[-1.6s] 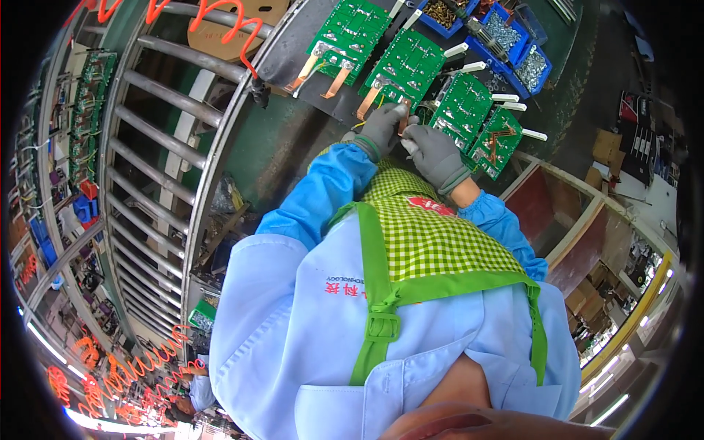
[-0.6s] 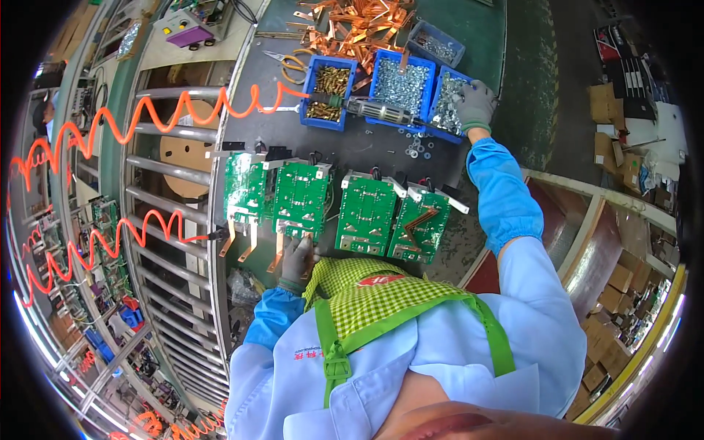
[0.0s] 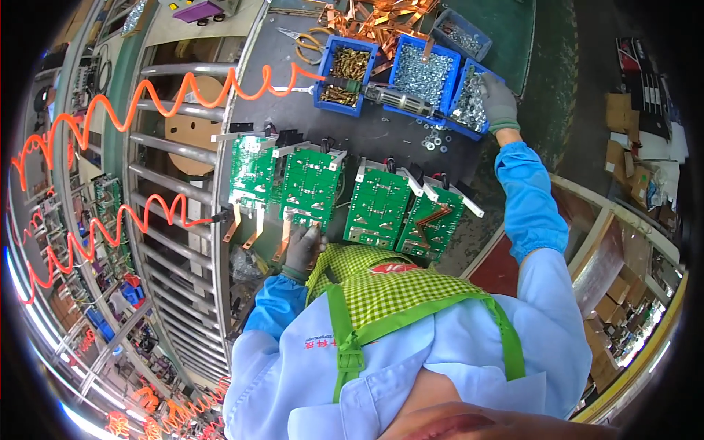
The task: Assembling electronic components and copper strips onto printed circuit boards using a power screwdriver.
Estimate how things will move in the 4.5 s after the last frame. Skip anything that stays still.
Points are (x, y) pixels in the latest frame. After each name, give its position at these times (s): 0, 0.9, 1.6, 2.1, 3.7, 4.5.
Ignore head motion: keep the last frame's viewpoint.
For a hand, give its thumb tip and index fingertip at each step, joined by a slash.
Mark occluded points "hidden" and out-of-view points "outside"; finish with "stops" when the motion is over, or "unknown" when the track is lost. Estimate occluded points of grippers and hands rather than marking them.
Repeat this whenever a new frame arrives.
bent copper strip: hidden (313, 243) (303, 257) (301, 262) (306, 258) (309, 248)
left hand: (313, 228)/(318, 230) (319, 226)/(326, 225) (324, 220)/(331, 220) (325, 217)/(332, 216) (327, 219)/(333, 214) (319, 220)/(327, 216)
right hand: (482, 85)/(483, 77) (424, 79)/(423, 70) (320, 216)/(317, 206) (323, 212)/(322, 203) (324, 218)/(325, 209) (341, 241)/(351, 226)

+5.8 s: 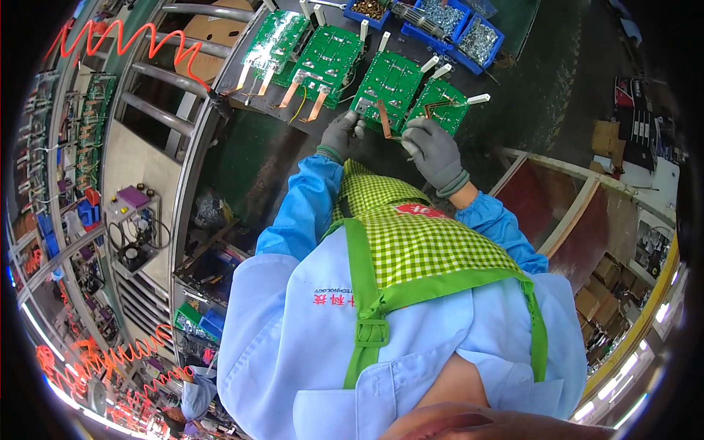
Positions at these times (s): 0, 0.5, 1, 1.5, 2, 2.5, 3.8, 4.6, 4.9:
bent copper strip: (384, 120) (361, 121) (350, 115) (356, 122) (351, 132) stops
left hand: (351, 113)/(357, 110) (359, 113)/(367, 112) (366, 116)/(375, 114) (362, 117)/(364, 122) (349, 128)/(352, 130) (350, 127)/(354, 130) (364, 118)/(369, 120) stops
right hand: (407, 142)/(409, 136) (383, 143)/(384, 135) (361, 144)/(360, 137) (459, 52)/(466, 43) (477, 56)/(475, 48) (449, 26)/(448, 24) (365, 109)/(366, 101) (371, 109)/(369, 104) (371, 114)/(368, 109)

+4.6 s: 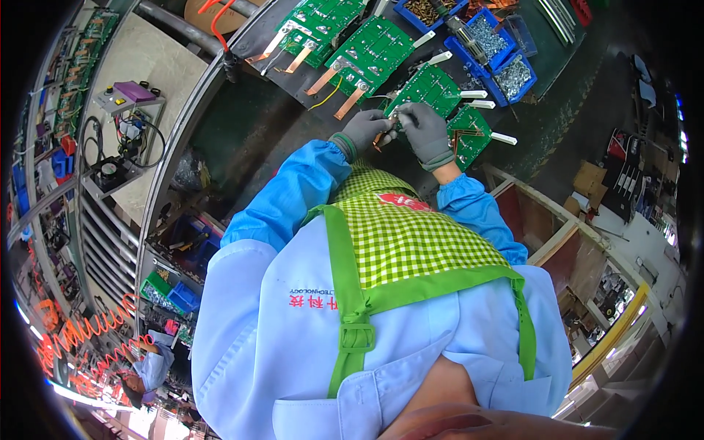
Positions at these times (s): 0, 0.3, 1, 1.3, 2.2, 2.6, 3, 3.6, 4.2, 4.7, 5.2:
bent copper strip: hidden hidden hidden hidden hidden (462, 144) (440, 150) (433, 146) (423, 154) (409, 150) (395, 155)
left hand: (391, 122)/(393, 125) (389, 123)/(392, 124) (391, 127)/(395, 125) (386, 127)/(392, 125) (361, 125)/(370, 128) (389, 152)/(394, 151) (400, 134)/(405, 136) (403, 134)/(413, 134) (402, 132)/(411, 131) (408, 143)/(413, 144) (408, 138)/(406, 144)
right hand: (402, 118)/(401, 112) (400, 122)/(398, 116) (396, 116)/(400, 112) (387, 117)/(401, 113) (439, 146)/(453, 145) (458, 160)/(464, 156) (443, 178)/(446, 171) (436, 173)/(441, 166) (430, 181)/(432, 172) (407, 175)/(407, 168) (503, 119)/(509, 112)

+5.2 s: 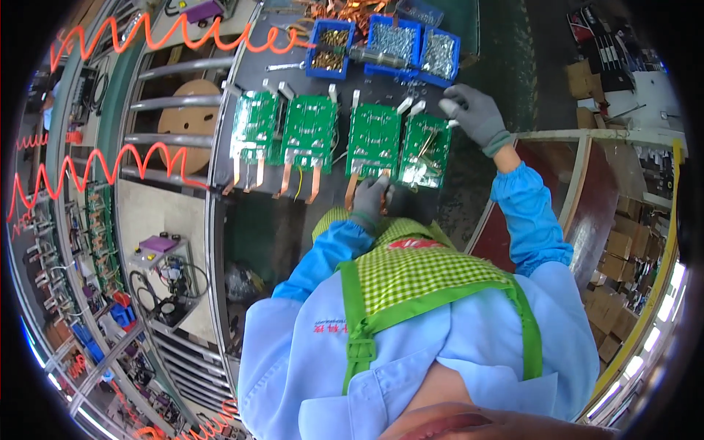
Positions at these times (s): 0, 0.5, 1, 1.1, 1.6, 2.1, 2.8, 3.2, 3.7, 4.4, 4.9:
left hand: (386, 176)/(389, 181) (374, 189)/(376, 192) (374, 193)/(375, 192) (372, 194)/(373, 192) (377, 188)/(380, 189) (378, 188)/(379, 186) (383, 179)/(386, 184) (385, 175)/(389, 176) stops
right hand: (446, 109)/(450, 97) (446, 67)/(441, 58) (446, 66)/(443, 58) (444, 68)/(441, 59) (428, 45)/(426, 40) (395, 54)/(387, 53) (419, 92)/(417, 83) (387, 169)/(386, 163) (387, 169)/(388, 163) stops

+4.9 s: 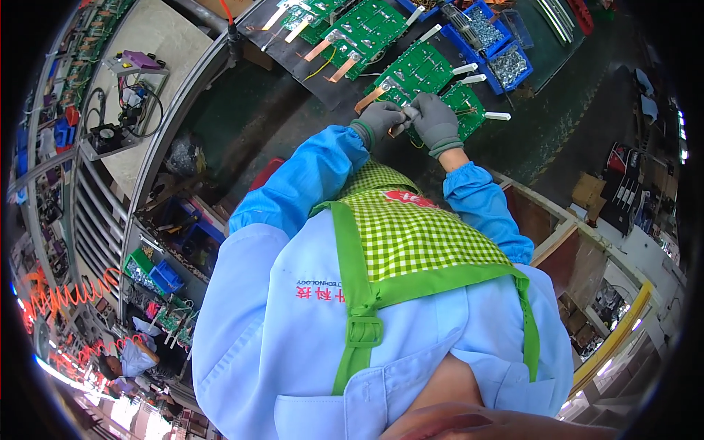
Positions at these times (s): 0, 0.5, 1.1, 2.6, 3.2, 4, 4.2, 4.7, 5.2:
bent copper strip: hidden hidden hidden (424, 142) (413, 144) (398, 144) (399, 149) (409, 146) (413, 140)
left hand: (404, 116)/(405, 118) (401, 114)/(403, 116) (396, 111)/(401, 112) (410, 126)/(419, 128) (425, 133)/(425, 137) (402, 138)/(400, 145) (404, 140)/(405, 145) (411, 138)/(411, 143) (414, 136)/(415, 145)
right hand: (410, 109)/(416, 107) (406, 112)/(418, 108) (429, 129)/(441, 130) (426, 167)/(430, 159) (466, 131)/(477, 125) (510, 63)/(513, 63) (510, 47)/(510, 46) (469, 41)/(465, 35) (519, 47)/(517, 44)

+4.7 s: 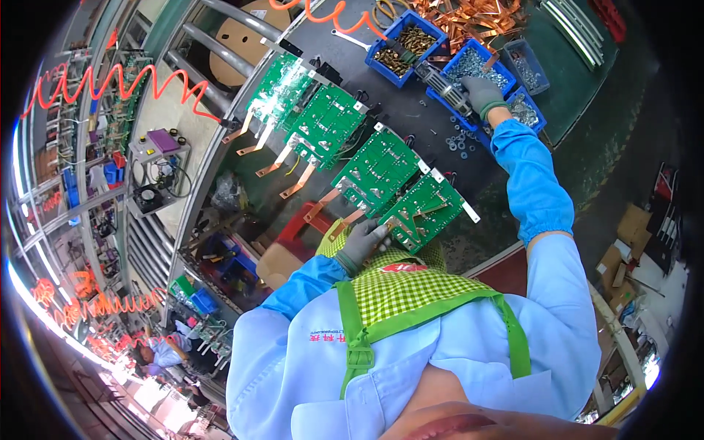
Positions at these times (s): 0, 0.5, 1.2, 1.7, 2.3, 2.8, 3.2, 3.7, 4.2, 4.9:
left hand: (385, 227)/(390, 227) (388, 224)/(392, 231) (393, 220)/(399, 224) (395, 219)/(400, 222) (396, 220)/(399, 223) (398, 217)/(403, 219) (395, 222)/(401, 222) stops
right hand: (468, 92)/(464, 83) (496, 121)/(498, 112) (393, 221)/(399, 217) (405, 216)/(411, 210) (396, 225)/(398, 216) (397, 225)/(400, 215) (400, 221)/(404, 214) (398, 218)/(407, 218) (395, 221)/(406, 216) (397, 211)/(411, 216)

